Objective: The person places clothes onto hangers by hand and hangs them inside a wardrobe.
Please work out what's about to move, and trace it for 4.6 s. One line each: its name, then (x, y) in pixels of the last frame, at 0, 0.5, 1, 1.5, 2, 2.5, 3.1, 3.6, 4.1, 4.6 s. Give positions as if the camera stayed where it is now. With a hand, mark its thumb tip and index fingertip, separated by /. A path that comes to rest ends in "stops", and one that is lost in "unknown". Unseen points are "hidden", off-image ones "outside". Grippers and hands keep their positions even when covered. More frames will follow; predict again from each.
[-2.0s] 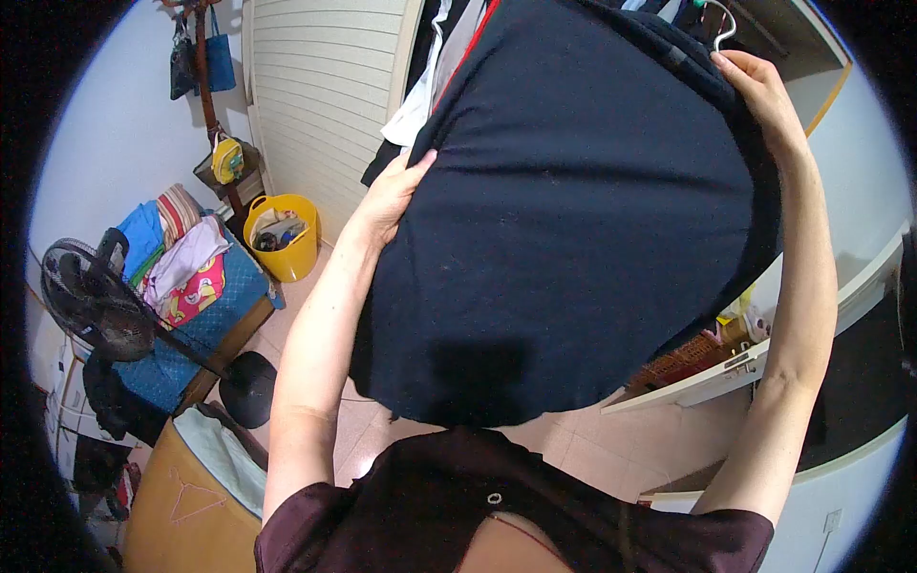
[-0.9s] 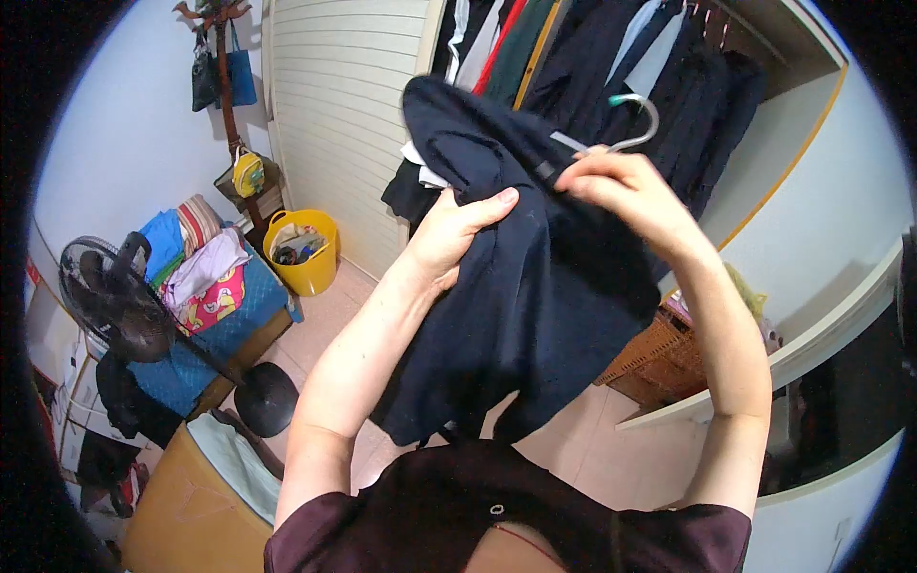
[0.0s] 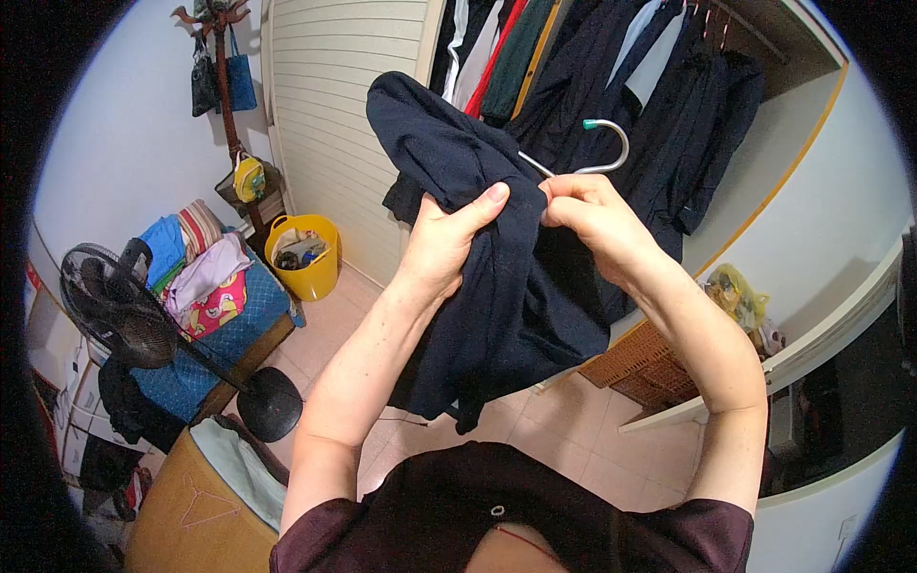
navy long-sleeved shirt: (502, 272) (501, 280) (484, 268) (521, 314) (526, 235) (533, 279) (513, 227) (530, 225) (529, 235) (522, 233)
metal hanger with green tip: (580, 170) (579, 168) (616, 169) (602, 148) (620, 137) (606, 146) (640, 111) stops
left hand: (506, 192)/(503, 168) (506, 182)/(505, 162) (505, 169)/(504, 151) (526, 226)/(516, 147) (532, 340)/(553, 283) (558, 235)/(540, 217) (513, 260)/(481, 225) (524, 270)/(518, 258) (519, 262)/(527, 251) (503, 272)/(523, 256)
right hand: (539, 210)/(533, 219) (540, 212)/(535, 218) (533, 189)/(531, 213) (532, 164)/(535, 196) (559, 148)/(543, 170) (558, 146)/(539, 175) (599, 100)/(569, 119) (588, 102)/(559, 119) (587, 108)/(560, 124) (583, 107)/(557, 123)

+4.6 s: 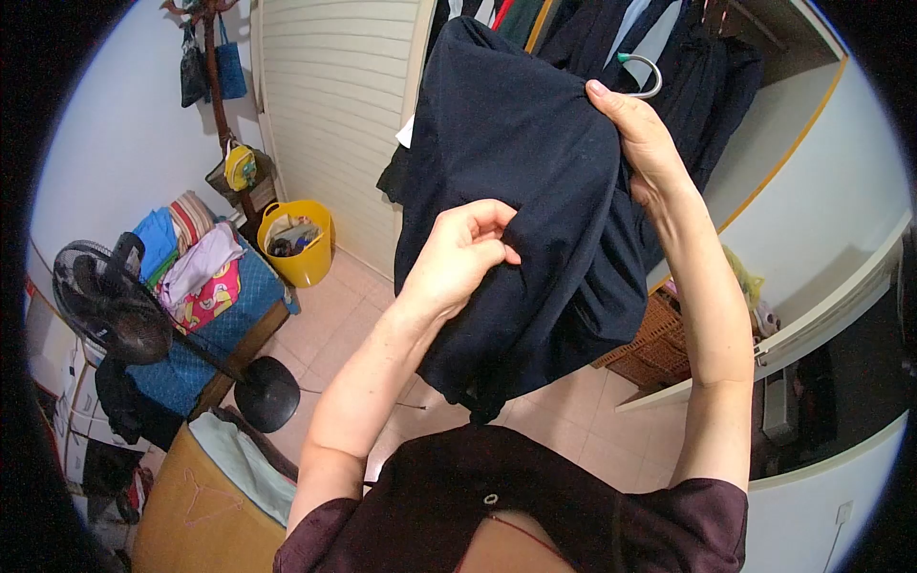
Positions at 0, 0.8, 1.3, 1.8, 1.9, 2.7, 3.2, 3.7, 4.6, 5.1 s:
navy long-sleeved shirt: (530, 208) (568, 180) (574, 183) (582, 190) (581, 190) (565, 210) (554, 225) (512, 246) (508, 245) (526, 220)
metal hanger with green tip: (642, 95) (705, 60) (704, 50) (711, 12) (717, 10) (694, 42) (674, 69) (683, 157) (685, 127) (680, 110)
left hand: (511, 247)/(530, 231) (448, 342)/(455, 323) (433, 176)/(438, 181) (438, 161)/(432, 149) (425, 145)/(422, 138) unknown
right hand: (591, 85)/(564, 101) (660, 55)/(639, 64) (673, 45)/(680, 82) (707, 31)/(691, 20) (711, 27)/(695, 12) unknown

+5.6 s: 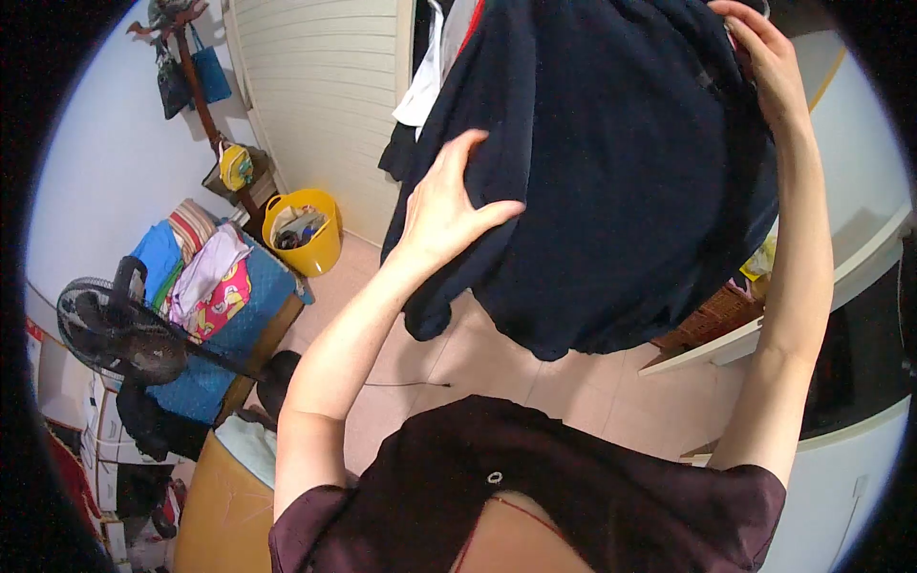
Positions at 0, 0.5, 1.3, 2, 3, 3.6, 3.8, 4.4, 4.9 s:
navy long-sleeved shirt: (595, 179) (621, 153) (586, 159) (593, 155) (641, 173) (672, 80) (638, 47) (613, 10) outside
metal hanger with green tip: hidden hidden hidden hidden (641, 74) (696, 15) outside outside outside
left hand: (494, 192)/(467, 136) (321, 75)/(320, 69) (306, 67)/(304, 65) unknown
right hand: (727, 21)/(710, 10) outside unknown

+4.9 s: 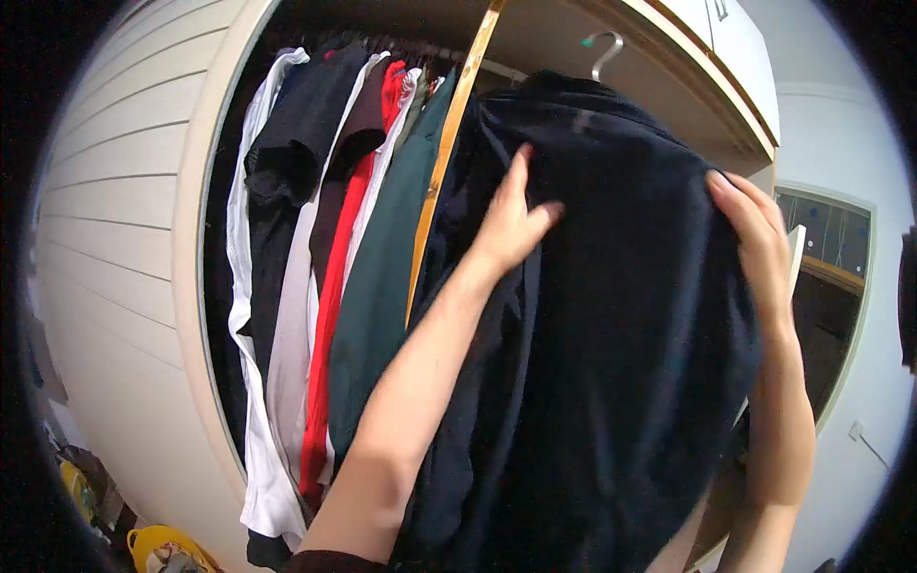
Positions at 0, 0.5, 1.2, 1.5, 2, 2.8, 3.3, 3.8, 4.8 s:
navy long-sleeved shirt: (602, 329) (512, 304) (512, 272) (509, 271) (501, 280) (454, 291) (439, 345) hidden hidden
metal hanger with green tip: (598, 72) (533, 75) (518, 66) (503, 66) (495, 84) hidden hidden hidden hidden
left hand: (556, 206)/(519, 147) (526, 148)/(498, 123) (514, 131)/(496, 105) (512, 128)/(493, 108) (478, 167)/(460, 158) (450, 323)/(432, 305) (483, 421)/(467, 400) (675, 531)/(663, 492) unknown
right hand: (726, 182)/(719, 181) (573, 99)/(584, 115) (553, 70)/(560, 84) (545, 65)/(551, 76) (517, 97)/(525, 107) (438, 378)/(456, 324) (462, 525)/(456, 498) outside unknown

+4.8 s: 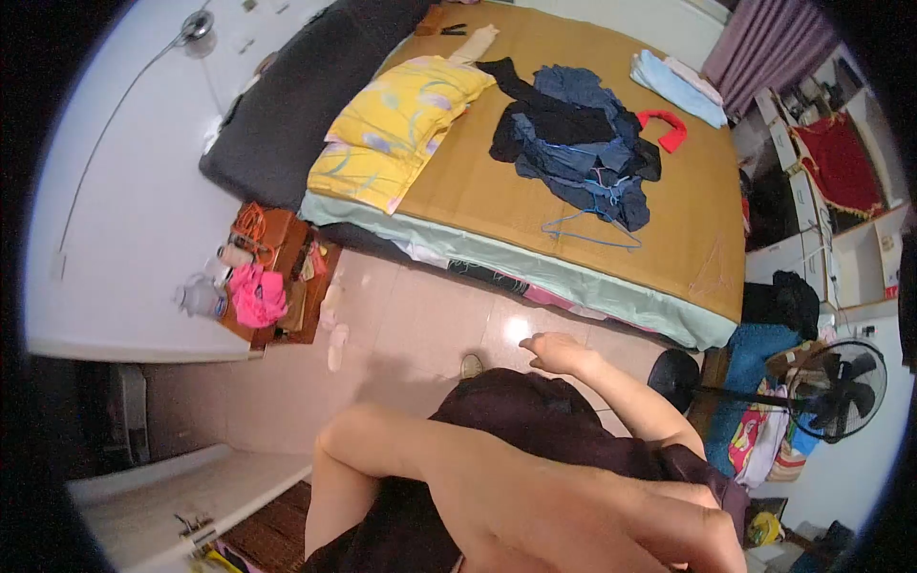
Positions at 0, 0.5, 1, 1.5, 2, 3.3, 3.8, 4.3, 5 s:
black top with silver emblem: (552, 117) (552, 117) (552, 117) (552, 117) (559, 107) (584, 61) (561, 27) (541, 33) (765, 204)
blue hanger with metal hook: (590, 150) (590, 150) (590, 150) (590, 150) (589, 131) (631, 71) (591, 123) (604, 71) (854, 159)
left hand: outside (568, 179)/(608, 220) (512, 138)/(515, 135) (501, 159)/(502, 161) (503, 165)/(503, 165) (568, 46)/(562, 42) outside (532, 33)/(534, 34) (758, 128)/(774, 112)
right hand: (537, 367)/(526, 346) (563, 284)/(561, 276) (575, 162)/(574, 162) (569, 142)/(575, 137) (578, 122)/(580, 120) (646, 74)/(635, 65) (627, 86)/(624, 87) (595, 70)/(608, 63) (823, 168)/(829, 154)

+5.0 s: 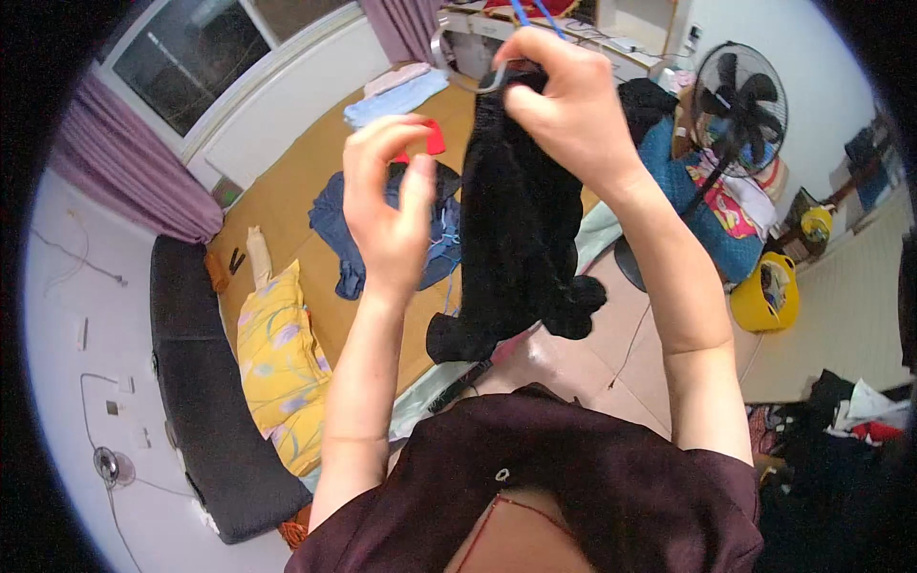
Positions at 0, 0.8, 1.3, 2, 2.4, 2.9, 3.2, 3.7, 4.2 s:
black top with silver emblem: (519, 229) (533, 250) (455, 350) (518, 383) (523, 401) (402, 384) (383, 371) (272, 465) (262, 493)
blue hanger with metal hook: (533, 17) (743, 214) (778, 181) (789, 349) (735, 225) (535, 214) (510, 161) (422, 270) (436, 314)
left hand: (433, 162)/(423, 127) (485, 299)/(486, 295) (386, 309)/(376, 301) (346, 169)/(366, 163) (331, 208)/(364, 194) (236, 304)/(227, 291) (229, 387)/(206, 376) (152, 525)/(153, 496) (131, 483)/(141, 453)
right hand: (522, 82)/(510, 59) (688, 8)/outside (773, 240)/(783, 223) (802, 301)/(801, 283) (768, 245)/(759, 221) (578, 257)/(556, 211) (557, 177)/(533, 158) (428, 234)/(424, 232) (451, 293)/(448, 294)

